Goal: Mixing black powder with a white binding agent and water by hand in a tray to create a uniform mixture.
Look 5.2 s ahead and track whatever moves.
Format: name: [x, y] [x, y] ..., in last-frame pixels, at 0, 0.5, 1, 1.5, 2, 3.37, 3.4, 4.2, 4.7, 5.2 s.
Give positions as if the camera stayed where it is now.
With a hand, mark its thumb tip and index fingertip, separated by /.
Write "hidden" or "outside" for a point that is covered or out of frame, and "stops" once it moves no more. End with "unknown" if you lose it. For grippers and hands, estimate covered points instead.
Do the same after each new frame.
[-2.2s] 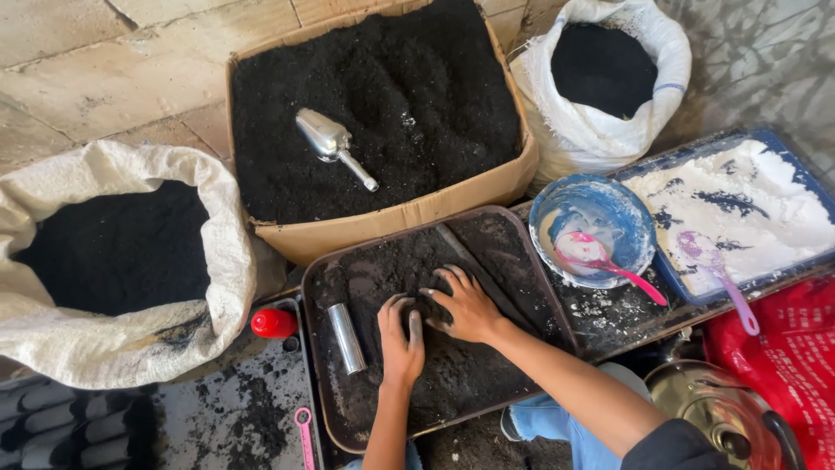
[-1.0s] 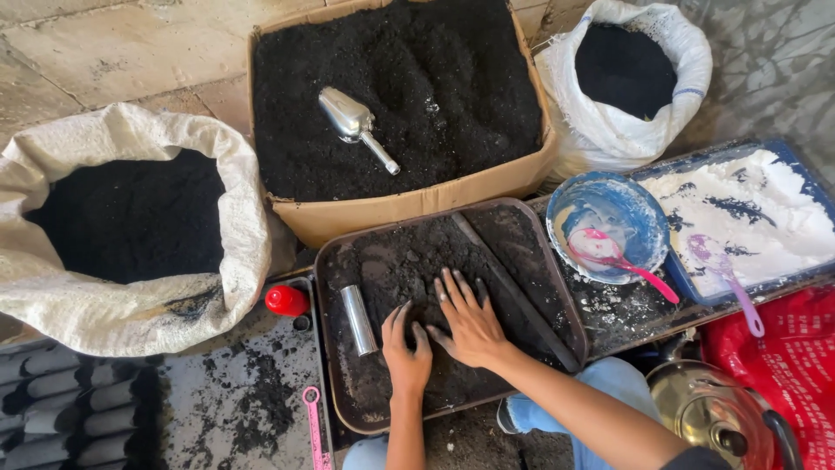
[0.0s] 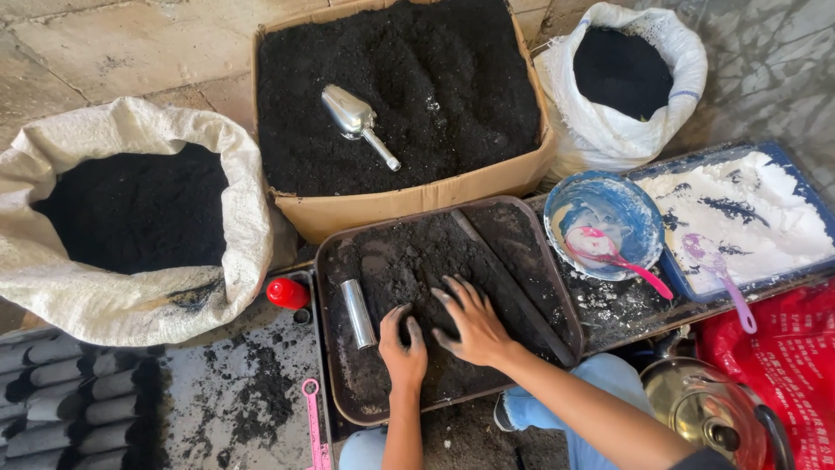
left hand: [408, 320]/[408, 308] [405, 317]/[392, 301] [413, 319]/[406, 301] [411, 319]/[405, 300] [407, 318]/[404, 300] [406, 300]/[390, 282] [405, 296]/[385, 278] [410, 251]/[398, 228] [441, 301]/[434, 274] [427, 282]/[418, 287]
right hand: [430, 333]/[432, 290] [417, 307]/[401, 279] [431, 325]/[428, 303] [423, 322]/[411, 280] [415, 278]/[424, 277] [432, 331]/[429, 300] [431, 333]/[430, 298] [436, 260]/[435, 232] [432, 307]/[430, 278] [435, 287]/[431, 274]

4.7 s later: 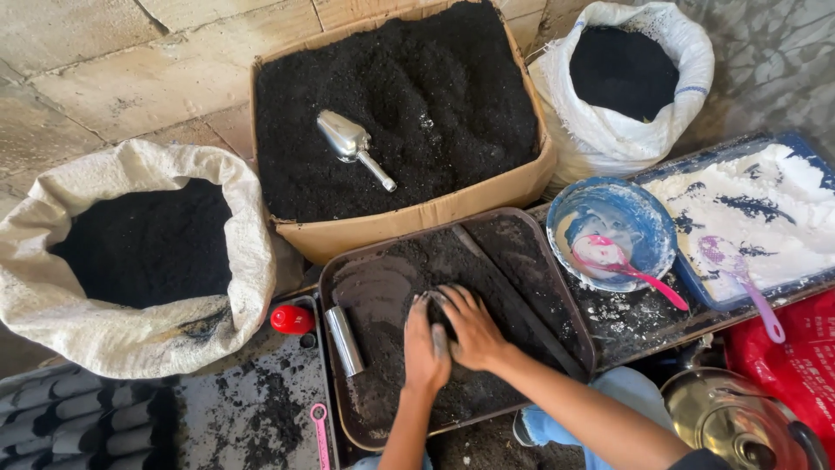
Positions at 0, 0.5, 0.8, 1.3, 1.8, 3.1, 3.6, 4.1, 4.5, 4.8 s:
clumpy black powder mixture: [440, 311] [435, 305] [434, 303] [438, 314] [429, 312] [432, 309] [429, 311] [437, 314] [430, 297] [423, 288]
left hand: [438, 325]/[434, 295] [431, 300]/[423, 306] [424, 285]/[418, 300] [433, 337]/[422, 307] [432, 332]/[386, 302] [414, 306]/[413, 285] [424, 331]/[410, 305] [467, 406]/[421, 333] [444, 349]/[410, 294] [431, 310]/[380, 265]
right hand: [434, 328]/[432, 298] [440, 305]/[435, 292] [436, 290]/[435, 289] [452, 357]/[436, 310] [440, 344]/[430, 318] [439, 332]/[428, 304] [438, 340]/[427, 315] [488, 391]/[448, 339] [447, 353]/[418, 304] [427, 334]/[393, 283]

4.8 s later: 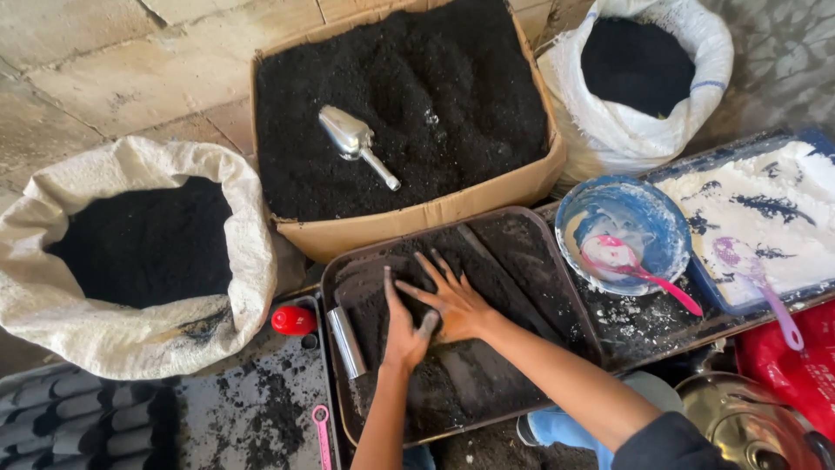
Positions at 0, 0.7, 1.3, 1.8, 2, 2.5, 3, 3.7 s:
long dark rod: [518, 294] [518, 294] [518, 294] [518, 294] [518, 294] [515, 294] [469, 273] [445, 233]
clumpy black powder mixture: [428, 290] [433, 305] [434, 297] [436, 298] [443, 299] [440, 295] [434, 309] [422, 299]
left hand: [436, 314]/[384, 266] [410, 329]/[404, 308] [450, 317]/[432, 293] [437, 298]/[424, 313] [426, 316]/[420, 309] [424, 332]/[406, 315] [418, 325]/[406, 308] [417, 322]/[404, 307]
right hand: [432, 336]/[397, 284] [439, 345]/[432, 313] [449, 353]/[446, 310] [451, 332]/[441, 312] [478, 362]/[456, 310] [521, 310]/[529, 296] [490, 291]/[497, 271] [436, 242]/[440, 240]

